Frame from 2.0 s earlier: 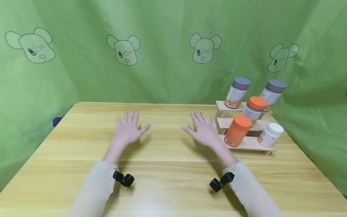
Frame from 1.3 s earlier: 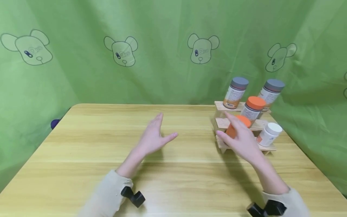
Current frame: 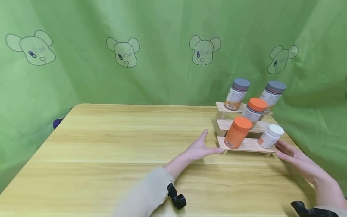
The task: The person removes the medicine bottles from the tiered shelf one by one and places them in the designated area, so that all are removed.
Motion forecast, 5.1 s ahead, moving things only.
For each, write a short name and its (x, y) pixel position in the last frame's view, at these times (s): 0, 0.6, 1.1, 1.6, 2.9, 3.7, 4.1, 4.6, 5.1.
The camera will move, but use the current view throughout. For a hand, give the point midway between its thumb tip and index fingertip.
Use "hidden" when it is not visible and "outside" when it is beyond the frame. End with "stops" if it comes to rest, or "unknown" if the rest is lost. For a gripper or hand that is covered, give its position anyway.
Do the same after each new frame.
wooden three-tier shelf: (244, 127) (244, 128) (242, 127) (235, 128) (202, 126) (188, 126) (184, 126) stops
gray-capped medicine bottle: (237, 95) (237, 95) (235, 95) (228, 96) (193, 94) (177, 94) (173, 94) stops
gray-capped medicine bottle: (271, 97) (271, 97) (270, 98) (262, 98) (226, 96) (210, 96) (206, 97) stops
orange-capped bottle with white label: (253, 113) (253, 113) (251, 113) (243, 115) (207, 114) (190, 114) (186, 114) stops
solid orange medicine bottle: (237, 133) (237, 133) (235, 133) (227, 134) (191, 133) (174, 133) (170, 133) stops
small white medicine bottle: (271, 136) (271, 136) (268, 137) (261, 138) (225, 136) (209, 136) (205, 137) stops
left hand: (222, 138) (231, 144) (228, 142) (220, 144) (186, 143) (170, 144) (166, 144) (166, 144) (163, 137)
right hand: (284, 145) (283, 146) (281, 147) (275, 149) (244, 149) (229, 150) (225, 151) stops

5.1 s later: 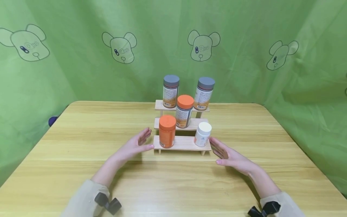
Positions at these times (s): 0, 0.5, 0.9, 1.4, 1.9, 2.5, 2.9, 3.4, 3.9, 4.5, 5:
gray-capped medicine bottle: (170, 92) (170, 92) (170, 92) (170, 92) (171, 92) (168, 89) (154, 87) (122, 92) (99, 106) (100, 112) (99, 112)
left hand: (160, 135) (156, 109) (161, 85) (174, 78) (179, 81) (177, 79) (162, 77) (130, 83) (107, 96) (107, 104) (106, 104)

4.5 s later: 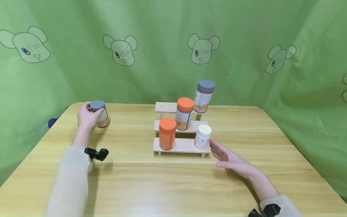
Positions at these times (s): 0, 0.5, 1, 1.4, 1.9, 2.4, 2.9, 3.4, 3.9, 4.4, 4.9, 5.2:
gray-capped medicine bottle: (203, 96) (203, 96) (203, 96) (203, 96) (203, 96) (203, 96) (203, 96) (203, 96) (204, 97) (201, 94) (193, 82) (180, 76)
left hand: (107, 106) (107, 106) (104, 100) (113, 89) (150, 80) (183, 75) (203, 79) (209, 82) (214, 85) (211, 81) (202, 71) (189, 65)

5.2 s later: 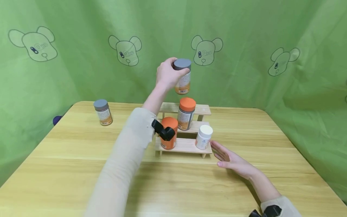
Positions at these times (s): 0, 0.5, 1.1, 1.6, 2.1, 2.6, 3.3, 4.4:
gray-capped medicine bottle: (183, 77) (153, 76) (133, 92) (132, 105) (131, 113) stops
left hand: (192, 66) (161, 65) (140, 83) (139, 97) (138, 104) (139, 106) (138, 104) (176, 96)

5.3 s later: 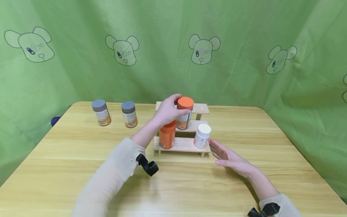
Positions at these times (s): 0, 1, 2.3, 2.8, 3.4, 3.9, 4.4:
orange-capped bottle with white label: (184, 113) (184, 112) (161, 93) (144, 101) (121, 113) (108, 122) (108, 124)
left hand: (194, 102) (194, 100) (169, 82) (151, 89) (128, 102) (115, 111) (114, 114)

